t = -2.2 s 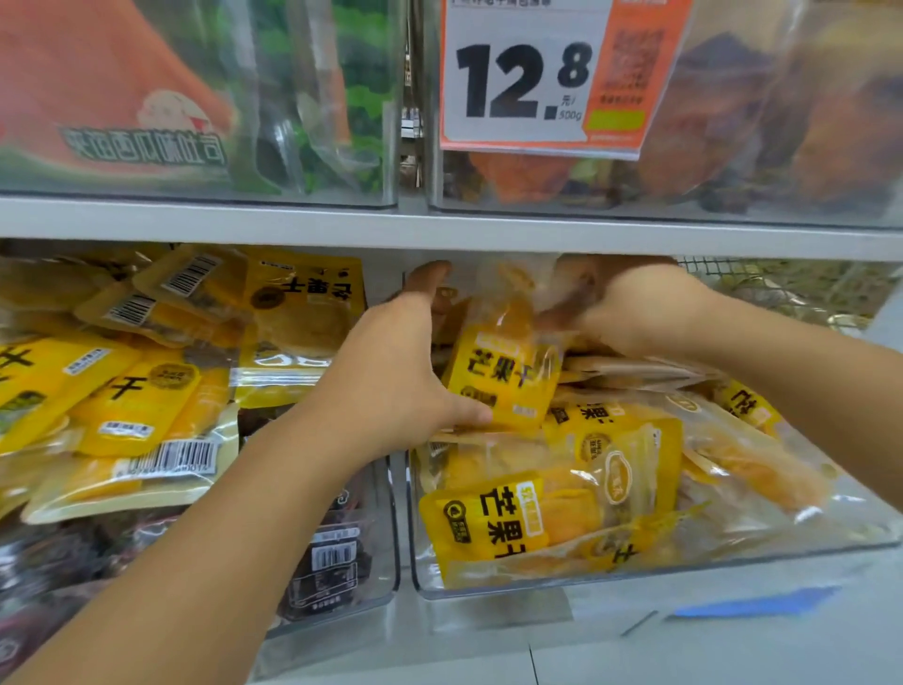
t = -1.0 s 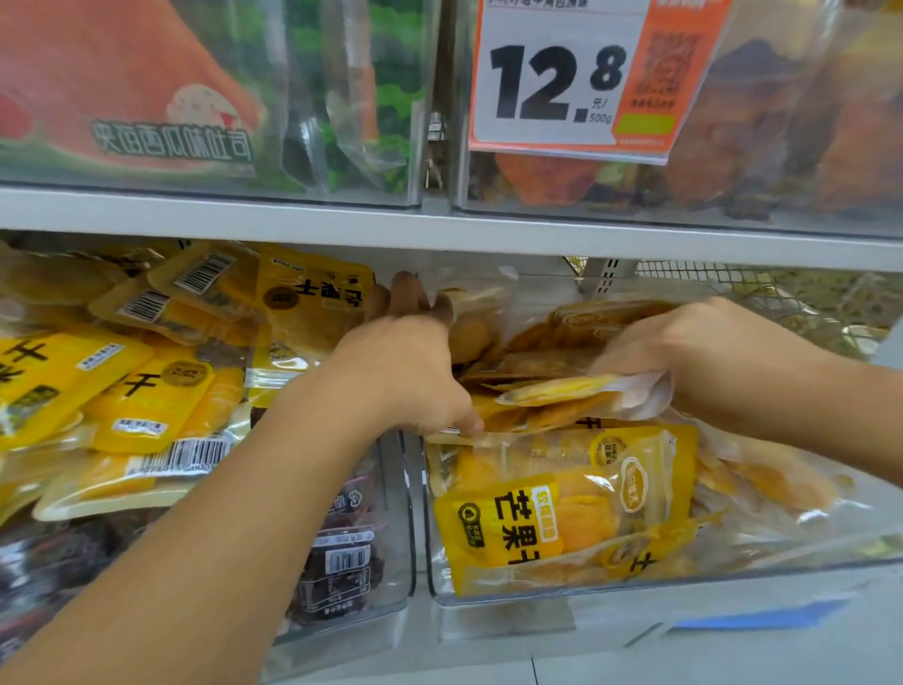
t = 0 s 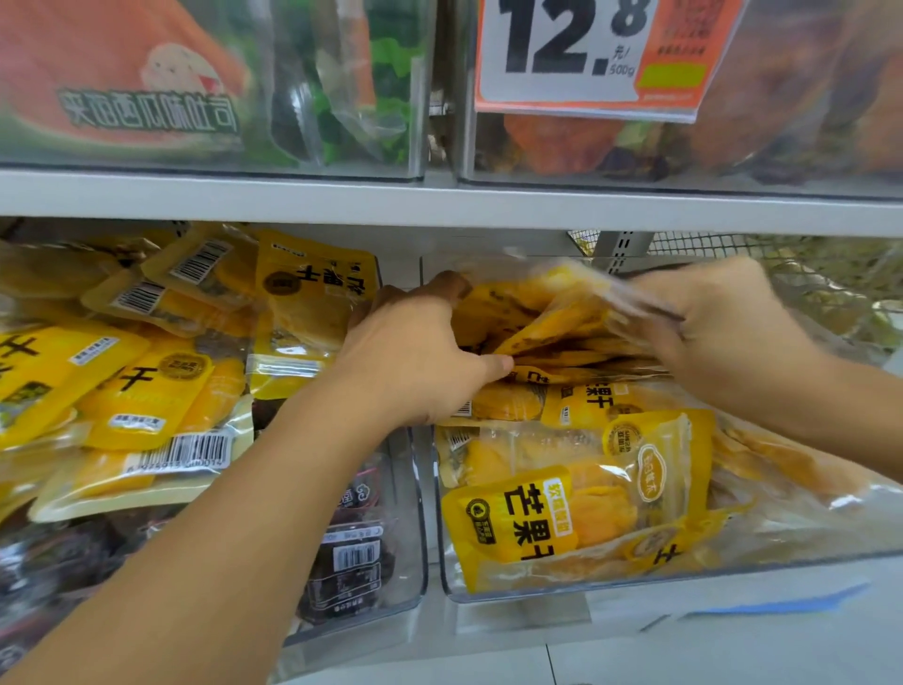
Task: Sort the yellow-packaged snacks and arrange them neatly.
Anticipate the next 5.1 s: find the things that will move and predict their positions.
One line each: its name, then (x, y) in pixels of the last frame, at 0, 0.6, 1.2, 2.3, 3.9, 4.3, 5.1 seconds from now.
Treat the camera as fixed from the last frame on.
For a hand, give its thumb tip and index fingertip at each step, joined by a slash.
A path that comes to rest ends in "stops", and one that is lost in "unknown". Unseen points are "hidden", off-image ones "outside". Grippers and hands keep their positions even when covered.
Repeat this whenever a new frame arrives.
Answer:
yellow dried mango packet: (564, 311) (485, 332) (493, 314) hidden (493, 312) stops
left hand: (516, 356)/(471, 279) (469, 333)/(458, 333) (477, 344)/(454, 310) (440, 378)/(456, 337) (493, 384)/(480, 343) (509, 467)/(490, 314) (517, 493)/(483, 340)
right hand: (625, 314)/(628, 346) (500, 322)/(499, 320) (581, 324)/(566, 341) (435, 360)/(443, 355) (583, 430)/(533, 438) (515, 441)/(444, 368) unknown

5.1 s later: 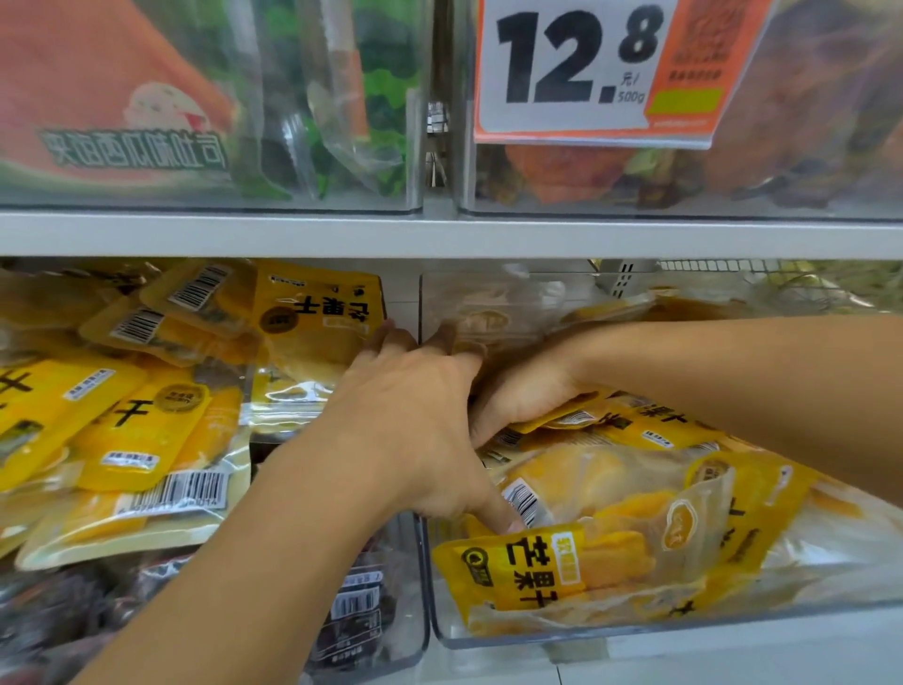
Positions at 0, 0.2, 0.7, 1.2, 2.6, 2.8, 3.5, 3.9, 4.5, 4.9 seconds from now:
small bunch of yellow dried mango packets: (586, 554) (586, 554) (586, 554) (623, 602) (593, 441) (591, 433) (665, 399) (563, 394) (519, 388) (522, 405)
left hand: (525, 530)/(489, 363) (531, 536)/(488, 375) (557, 543)/(487, 373) (551, 546)/(502, 370) (566, 523)/(458, 425) (587, 516)/(451, 442) (535, 484)/(473, 399) (561, 472)/(464, 438) (556, 467)/(481, 355) (496, 391)/(478, 380)

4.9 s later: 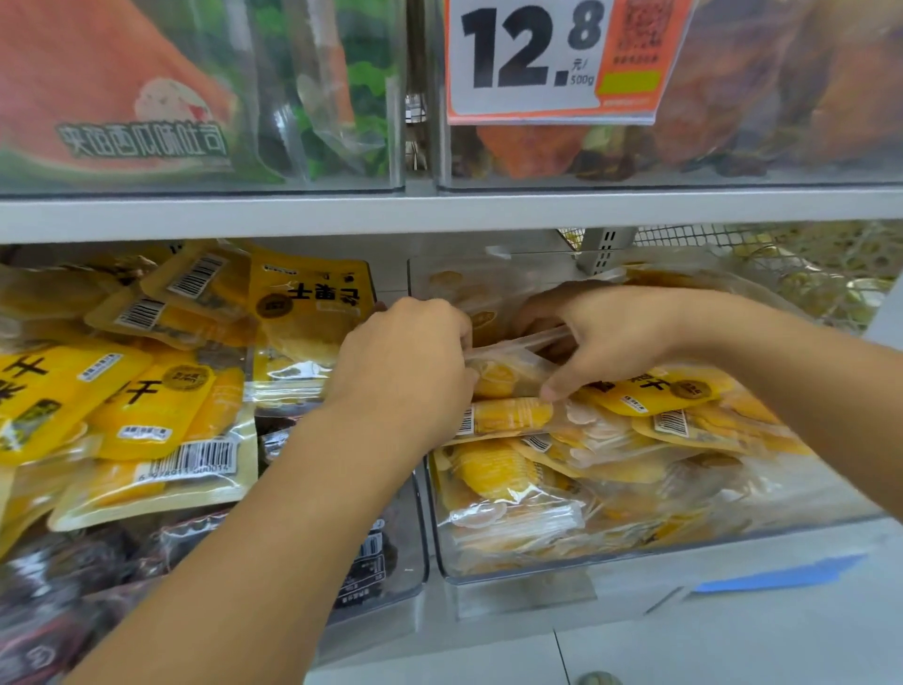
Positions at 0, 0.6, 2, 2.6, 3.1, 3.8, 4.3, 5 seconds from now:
small bunch of yellow dried mango packets: (505, 370) (487, 358) (493, 339) (499, 328) (502, 314) (502, 314) (502, 314) hidden
yellow dried mango packet: hidden hidden hidden hidden (571, 315) (566, 339) (588, 335) (495, 376)
left hand: (481, 360)/(464, 351) (457, 355)/(460, 336) (495, 349)/(462, 291) (459, 327)/(475, 236) (447, 343)/(500, 250) (458, 338)/(475, 236) (451, 337)/(457, 243) (507, 311)/(484, 329)
right hand: (533, 400)/(506, 335) (512, 393)/(464, 291) (498, 337)/(505, 341) (531, 379)/(528, 334) (622, 352)/(632, 373) (579, 311)/(588, 315) (631, 318)/(657, 328) (508, 392)/(539, 393)

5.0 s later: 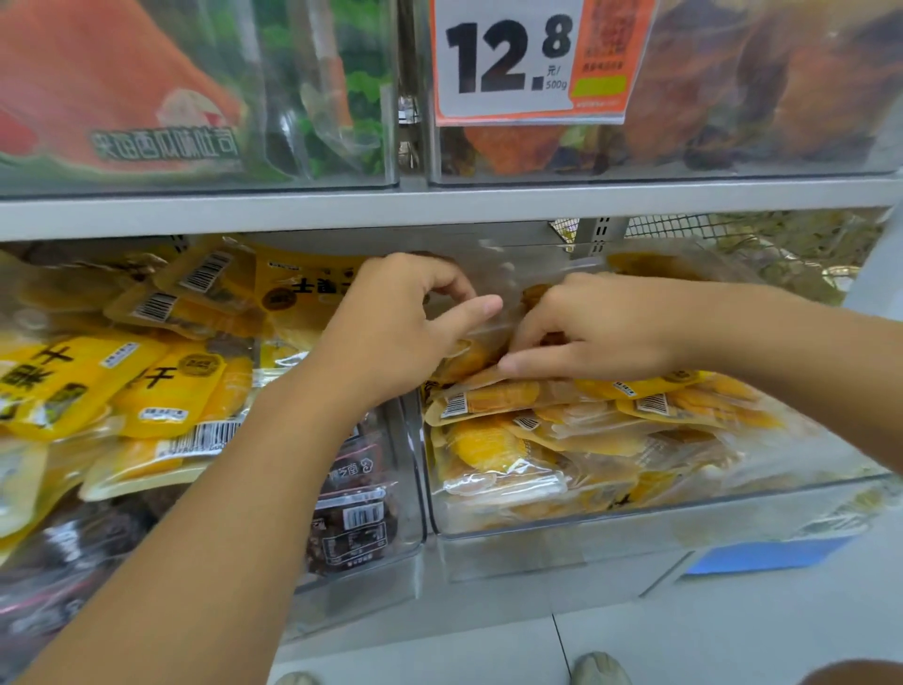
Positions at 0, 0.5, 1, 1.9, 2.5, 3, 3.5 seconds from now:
yellow dried mango packet: (487, 360) (491, 322) (491, 339) (490, 339) (488, 339) hidden hidden
dried mango packet with barcode: (508, 397) (508, 397) (515, 383) (450, 377) (482, 364) hidden hidden
clear and yellow dried mango packet: (494, 458) (494, 458) (494, 458) (494, 458) (483, 432) (475, 409) (473, 386)
left hand: (496, 298)/(476, 315) (489, 329)/(461, 342) (465, 332)/(441, 298) (454, 326)/(469, 335) (426, 346)/(470, 378) (449, 395)/(451, 385) (425, 369)/(435, 360)
right hand: (498, 372)/(529, 376) (511, 343)/(507, 338) (570, 375)/(576, 381) (482, 349)/(470, 361) (521, 500)/(466, 425) (495, 418)/(509, 395) (466, 392)/(473, 349)

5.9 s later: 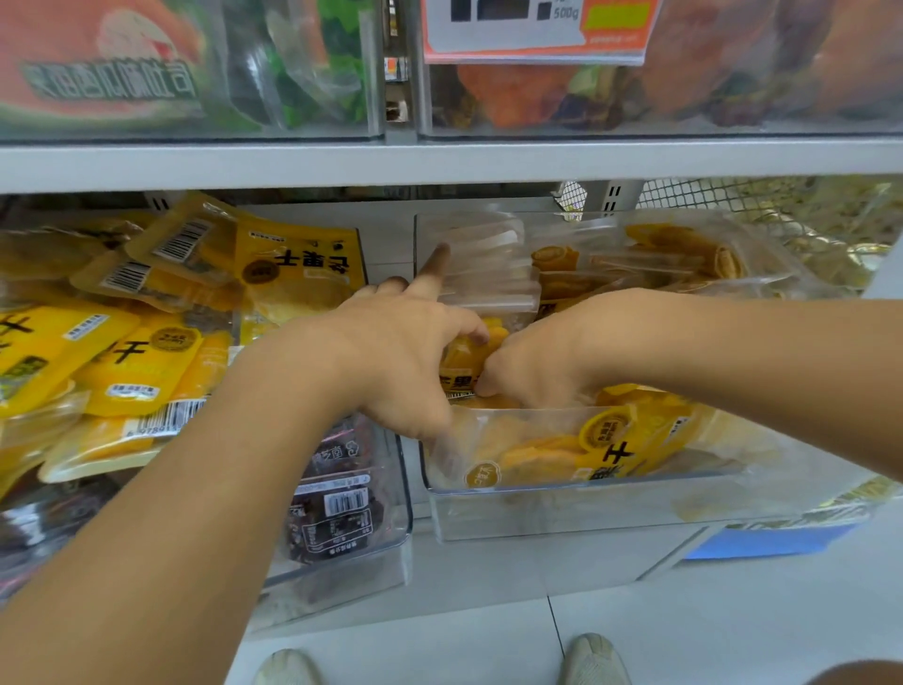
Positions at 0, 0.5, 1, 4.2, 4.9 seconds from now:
yellow dried mango packet: (529, 449) (563, 437) (516, 318) (502, 339) hidden
clear and yellow dried mango packet: hidden hidden (487, 430) (471, 444) (482, 379)
left hand: (444, 442)/(506, 325) (525, 484)/(525, 372) (533, 351)/(479, 293) (466, 364)/(490, 282) (531, 309)/(483, 311)

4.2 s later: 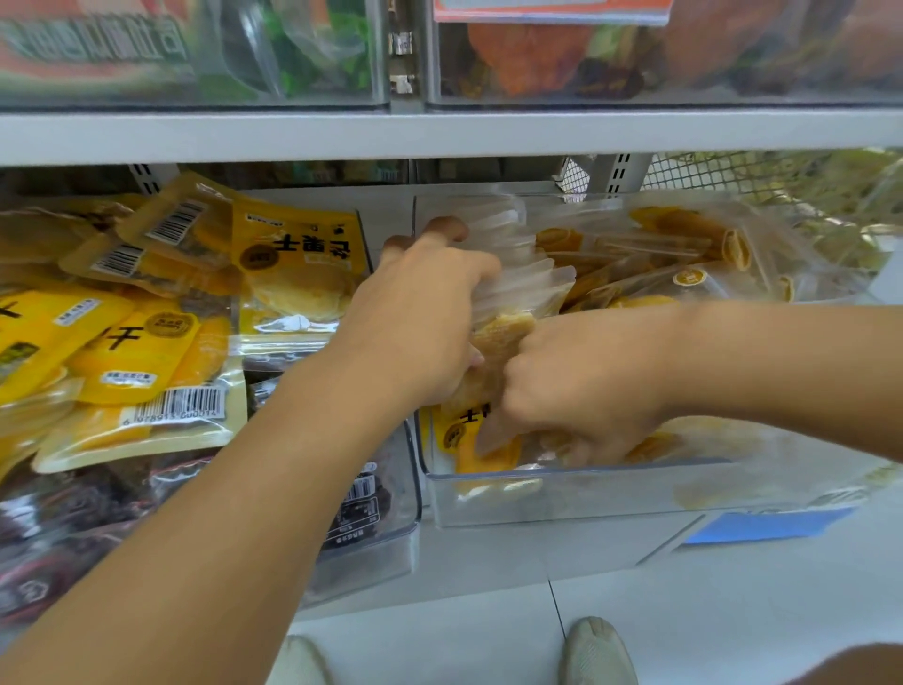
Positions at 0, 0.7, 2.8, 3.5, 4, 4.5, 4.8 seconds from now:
clear and yellow dried mango packet: (480, 431) (491, 364) (521, 387) (529, 387) stops
pile of yellow dried mango packets: hidden (627, 420) (708, 423) (698, 400) (687, 391) (661, 376) (691, 385)
left hand: (472, 350)/(497, 265) (542, 291)/(490, 294) (494, 419)/(516, 304) (495, 419)/(513, 306) (511, 431)/(527, 305) (511, 429)/(532, 297) (508, 419)/(516, 302)
right hand: (515, 458)/(512, 435) (511, 321)/(528, 332) (647, 459)/(644, 449) (613, 452)/(589, 423) (601, 353)/(593, 262) (558, 332)/(568, 294) (641, 341)/(619, 357)

